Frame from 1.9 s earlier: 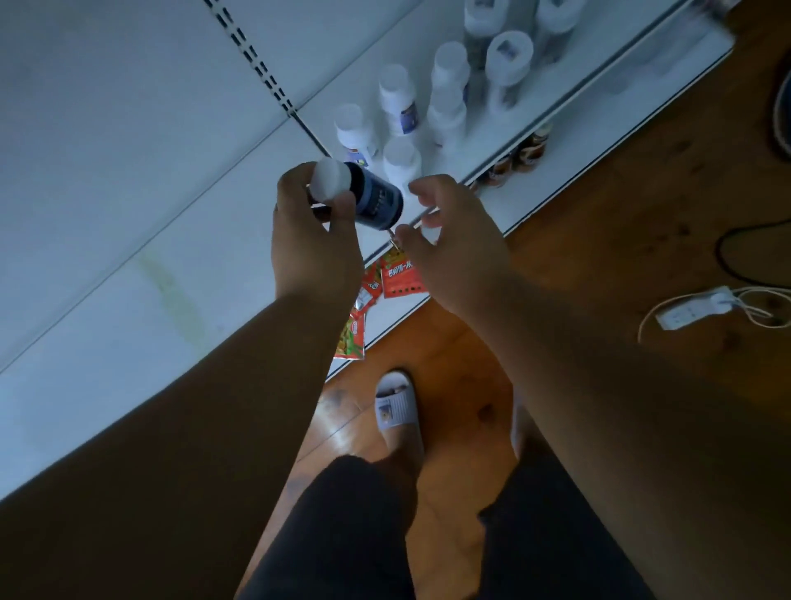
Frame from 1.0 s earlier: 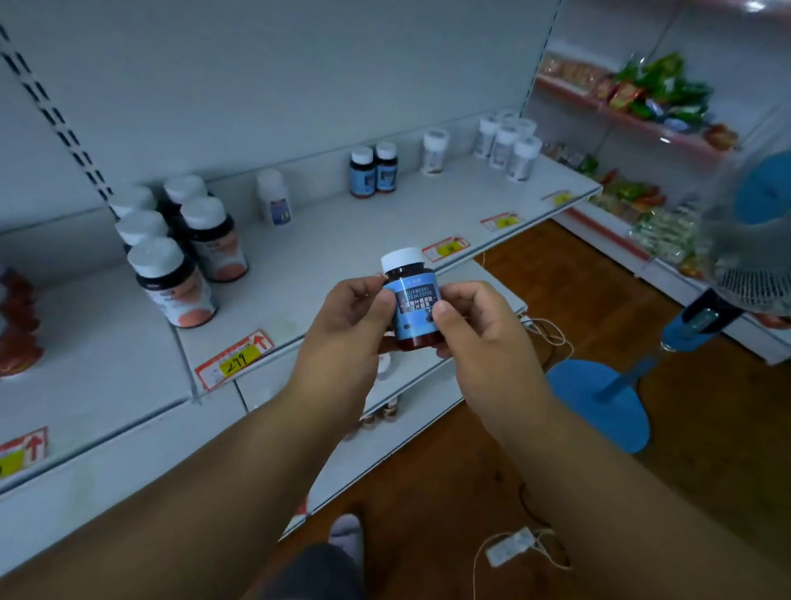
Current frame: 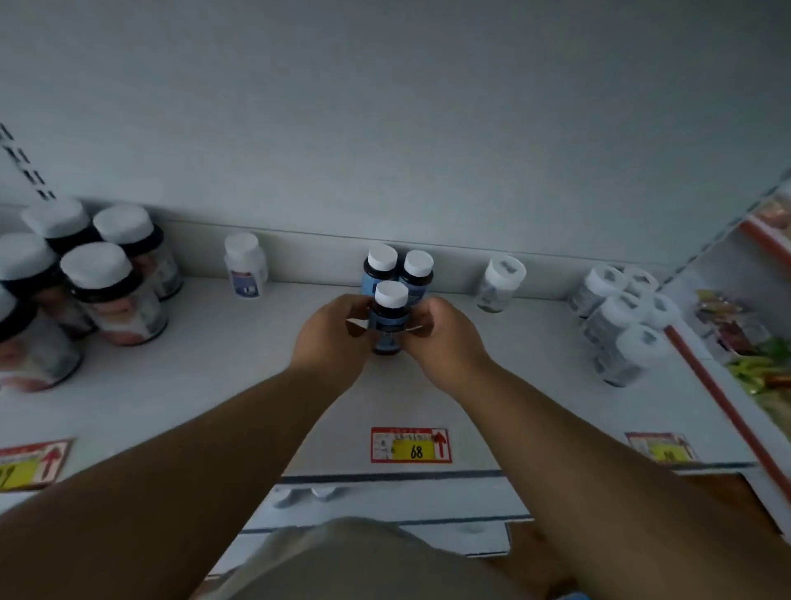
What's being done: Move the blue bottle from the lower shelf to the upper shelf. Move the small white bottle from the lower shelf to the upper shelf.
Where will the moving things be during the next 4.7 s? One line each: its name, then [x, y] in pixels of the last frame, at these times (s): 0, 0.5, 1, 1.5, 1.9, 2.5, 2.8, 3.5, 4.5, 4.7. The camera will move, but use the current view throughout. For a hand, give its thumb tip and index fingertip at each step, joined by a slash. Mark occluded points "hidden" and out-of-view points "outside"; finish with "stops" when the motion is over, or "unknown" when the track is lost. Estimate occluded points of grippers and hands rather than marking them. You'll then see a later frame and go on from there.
small white bottle with purple label: [170, 507] [170, 507] [170, 507] [170, 507] [170, 507] [117, 556] outside outside [285, 281] [282, 276]
left hand: [371, 329]/[371, 301] [363, 320]/[355, 299] [165, 474]/[164, 434] outside [147, 560]/[134, 534] [90, 580]/[98, 570] outside outside [253, 307]/[262, 280] [246, 308]/[252, 277]
right hand: [393, 332]/[405, 320] [396, 322]/[410, 323] [175, 433]/[195, 397] outside [152, 536]/[155, 515] [107, 538]/[145, 538] outside outside [273, 294]/[284, 264] [274, 292]/[282, 259]

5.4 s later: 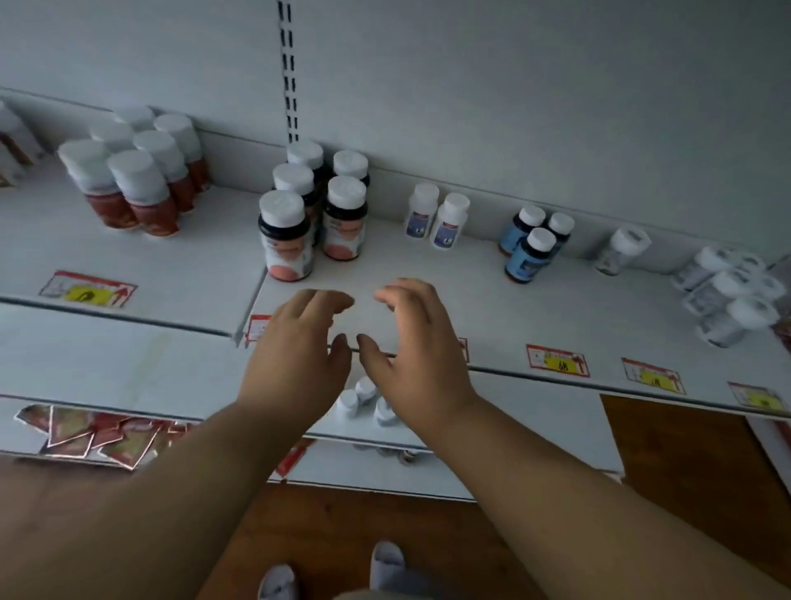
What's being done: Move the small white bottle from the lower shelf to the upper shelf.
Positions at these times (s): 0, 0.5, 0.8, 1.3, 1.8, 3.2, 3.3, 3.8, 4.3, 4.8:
small white bottle with purple label: [306, 375] [306, 375] [306, 375] [301, 377] [218, 505] [422, 231] stops
left hand: [343, 337]/[353, 296] [298, 449]/[300, 416] [291, 426]/[289, 399] [279, 397]/[278, 382] [196, 511]/[219, 495] [416, 234]/[412, 217] [416, 231]/[413, 216] [401, 262]/[399, 227] [297, 418]/[309, 389] [320, 419]/[323, 404]
right hand: [363, 335]/[378, 293] [319, 452]/[319, 422] [308, 416]/[313, 394] [301, 367]/[304, 357] [229, 476]/[235, 458] [424, 239]/[430, 233] [426, 237]/[429, 233] [421, 274]/[437, 255] [324, 424]/[340, 395] [331, 424]/[338, 405]

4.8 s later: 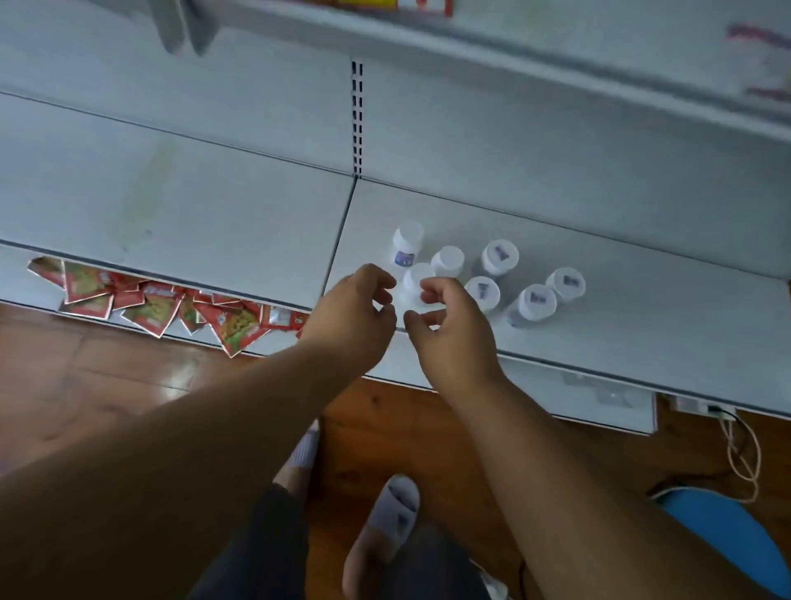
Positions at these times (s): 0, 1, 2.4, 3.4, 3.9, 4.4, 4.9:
small white bottle with purple label: [407, 245] [389, 254] hidden outside stops
left hand: [387, 300]/[390, 277] [372, 225]/[369, 221] unknown

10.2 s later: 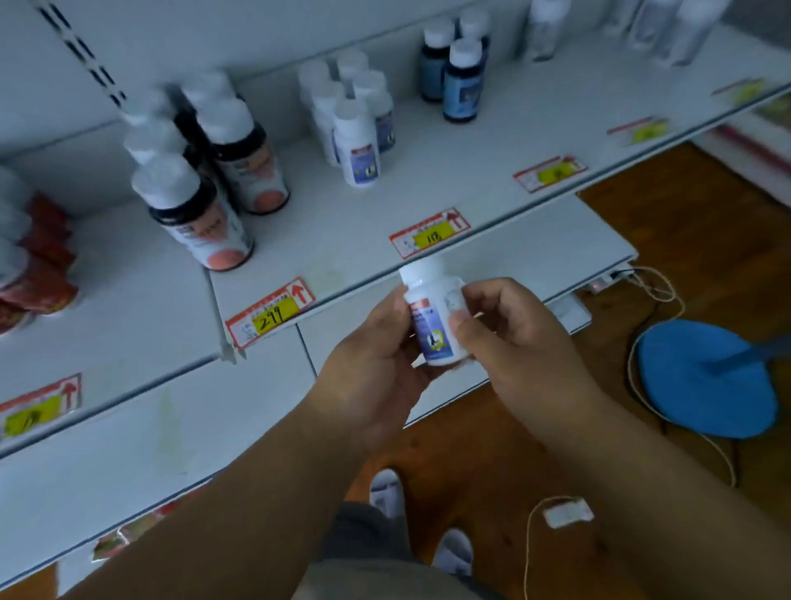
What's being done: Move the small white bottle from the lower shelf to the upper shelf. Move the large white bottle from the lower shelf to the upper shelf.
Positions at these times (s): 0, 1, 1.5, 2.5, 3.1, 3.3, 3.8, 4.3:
small white bottle with purple label: [435, 312] [411, 119] [397, 125] stops
large white bottle: [415, 330] [415, 330] [415, 330] [415, 330] [406, 346] [414, 389] [416, 379] [620, 60]
left hand: [410, 302]/[442, 293] [404, 146]/[417, 113] [398, 168]/[390, 141] [427, 369]/[412, 349] [393, 362]/[386, 355] [391, 396]/[402, 391] [411, 391]/[386, 365] [651, 117]/[547, 74]
right hand: [453, 309]/[455, 296] [411, 133]/[406, 99] [425, 154]/[421, 106] [437, 352]/[432, 330] [403, 345]/[397, 327] [406, 371]/[404, 366] [400, 360]/[384, 331] [657, 17]/[617, 8]

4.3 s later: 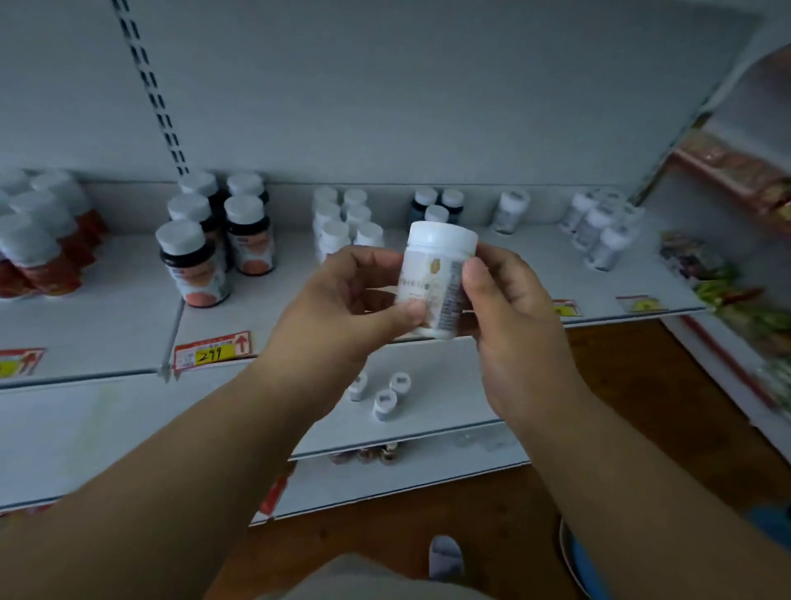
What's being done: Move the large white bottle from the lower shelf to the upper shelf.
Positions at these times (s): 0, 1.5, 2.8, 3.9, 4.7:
large white bottle: [434, 280] [540, 226] [539, 211] stops
large white bottle: [384, 405] [384, 405] [384, 405] [385, 399] [376, 461]
left hand: [428, 316]/[403, 271] [528, 231]/[530, 201] [488, 272]/[499, 234] [377, 428]/[370, 408] [381, 486]/[358, 472]
right hand: [465, 264]/[452, 250] [554, 233]/[550, 210] [522, 274]/[536, 235] [382, 410]/[387, 393] [386, 441]/[382, 425]

